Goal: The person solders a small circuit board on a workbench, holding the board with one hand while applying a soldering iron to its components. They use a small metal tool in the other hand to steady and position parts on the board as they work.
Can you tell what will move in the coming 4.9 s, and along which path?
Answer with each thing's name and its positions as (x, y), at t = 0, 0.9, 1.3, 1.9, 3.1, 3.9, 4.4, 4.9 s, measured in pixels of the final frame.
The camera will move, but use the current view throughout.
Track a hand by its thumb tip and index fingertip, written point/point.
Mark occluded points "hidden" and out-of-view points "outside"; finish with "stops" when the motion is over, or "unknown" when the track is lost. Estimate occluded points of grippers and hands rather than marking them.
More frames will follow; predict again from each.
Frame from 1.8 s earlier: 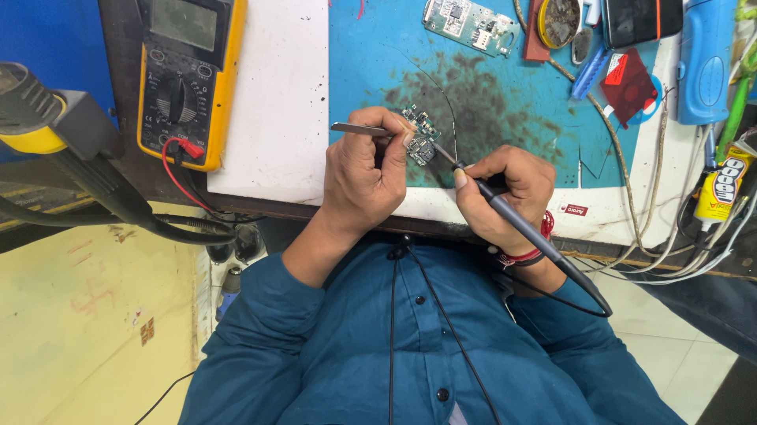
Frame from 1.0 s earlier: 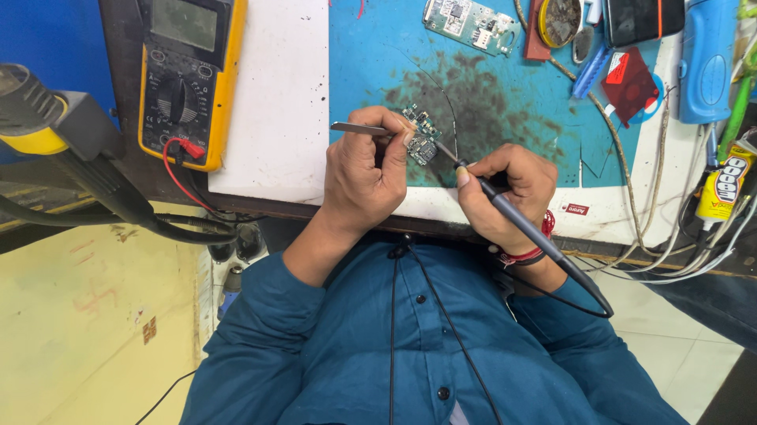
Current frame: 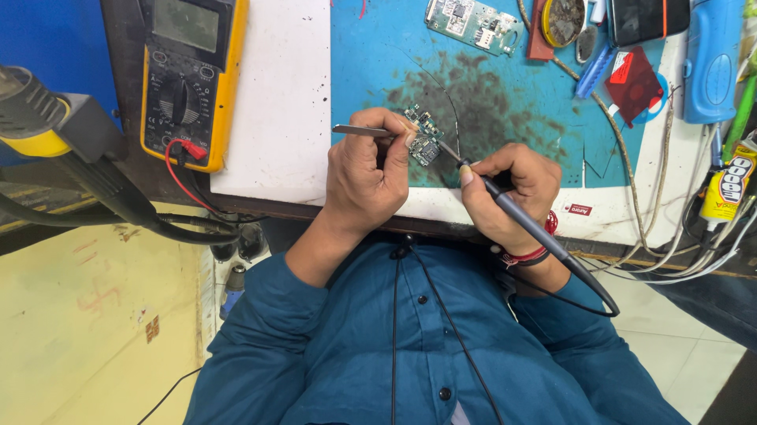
grey soldering iron: (516, 213) (511, 214) (511, 214) (510, 213) (530, 197) stops
right hand: (466, 169)/(481, 174) (466, 168)/(481, 174) (465, 168)/(480, 173) (463, 167)/(478, 172) (481, 158)/(485, 154) (478, 157)/(481, 157) (470, 159)/(474, 161) (476, 157)/(477, 148)

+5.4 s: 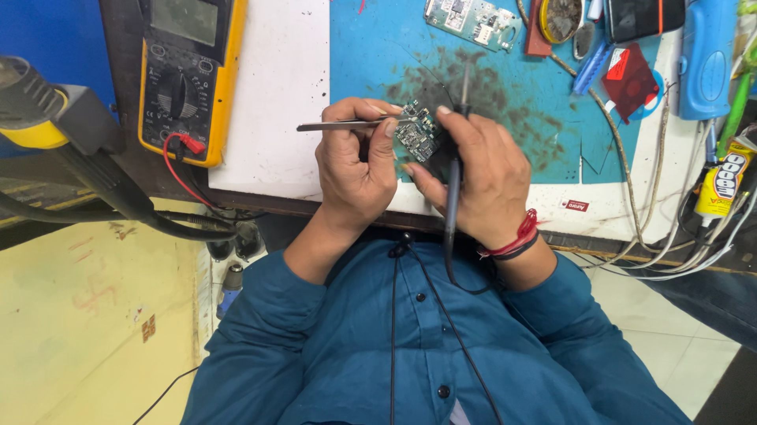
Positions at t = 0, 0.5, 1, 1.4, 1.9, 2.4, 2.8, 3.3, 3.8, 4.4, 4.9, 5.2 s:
grey soldering iron: (455, 171) (455, 176) (434, 160) (441, 160) (422, 158) (436, 158) (510, 151) (508, 178) (500, 176) stops
metal tweezers: (352, 124) (340, 126) (316, 123) (317, 119) (311, 121) (314, 115) (327, 104) (347, 121) (347, 119) (348, 110) stops
small dark circuit board: (418, 130) (423, 130) (411, 130) (413, 123) (394, 127) (403, 117) stops
left hand: (389, 122)/(374, 110) (378, 122)/(357, 112) (344, 117)/(320, 109) (342, 115)/(321, 105) (334, 115)/(312, 104) (342, 108)/(321, 99) (365, 103)/(348, 93) (382, 118)/(366, 110) (380, 116)/(366, 107) (379, 107)/(366, 99) stops
right hand: (415, 165)/(446, 113) (408, 160)/(454, 110) (394, 150)/(439, 89) (402, 154)/(434, 93) (387, 157)/(412, 96) (405, 149)/(429, 96) (476, 123)/(489, 99) (454, 145)/(458, 137) (446, 144)/(451, 136) (442, 140)/(448, 132) stops

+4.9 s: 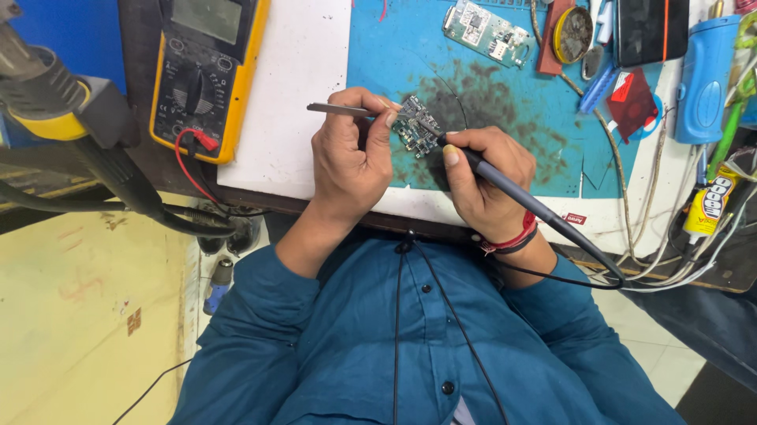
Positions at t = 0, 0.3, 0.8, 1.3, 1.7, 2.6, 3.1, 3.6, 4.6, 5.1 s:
grey soldering iron: (502, 182) (500, 183) (497, 185) (447, 167) (464, 170) (502, 187) (498, 188) stops
right hand: (450, 146)/(455, 139) (449, 146)/(455, 141) (448, 146)/(456, 142) (412, 161)/(436, 114) (434, 149)/(463, 113) (445, 149)/(452, 143) (441, 150)/(450, 146) stops

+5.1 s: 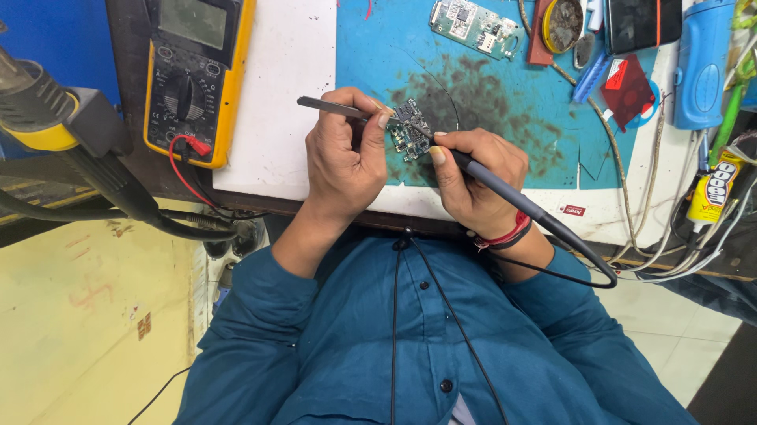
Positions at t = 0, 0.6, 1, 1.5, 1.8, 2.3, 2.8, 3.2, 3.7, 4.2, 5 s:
metal tweezers: (349, 112) (350, 113) (351, 112) (350, 112) (350, 113) (351, 112) (351, 112) (349, 112) (348, 112) (362, 57) (336, 46)
left hand: (383, 111)/(370, 101) (385, 112)/(370, 102) (385, 112)/(370, 103) (385, 112)/(369, 103) (385, 112)/(370, 102) (384, 112)/(369, 103) (383, 111)/(370, 103) (384, 112)/(369, 102) (382, 112)/(369, 102) (391, 62)/(387, 59) (360, 43)/(352, 40)

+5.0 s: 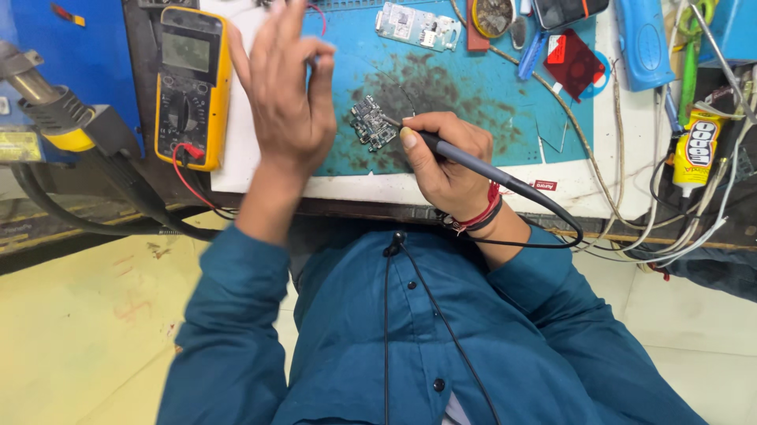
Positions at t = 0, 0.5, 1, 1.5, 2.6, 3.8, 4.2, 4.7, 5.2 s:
grey soldering iron: (466, 159) (472, 160) (482, 165) (475, 169) (474, 170) (465, 173) (467, 172) (470, 172) (475, 171)
metal tweezers: (310, 65) (289, 134) (329, 117) (336, 120) (337, 122) hidden (318, 146) (339, 137) (342, 136)
left hand: (328, 59)/(325, 59) (325, 121)/(320, 108) (363, 118)/(354, 114) (368, 120)/(360, 118) (368, 121)/(360, 118) unknown
right hand: (404, 132)/(410, 123) (411, 131)/(415, 125) (424, 138)/(428, 137) (419, 143)/(424, 141) (419, 142)/(423, 141) (407, 144)/(413, 140) (410, 144)/(415, 140) (413, 143)/(419, 141) (418, 143)/(424, 142)

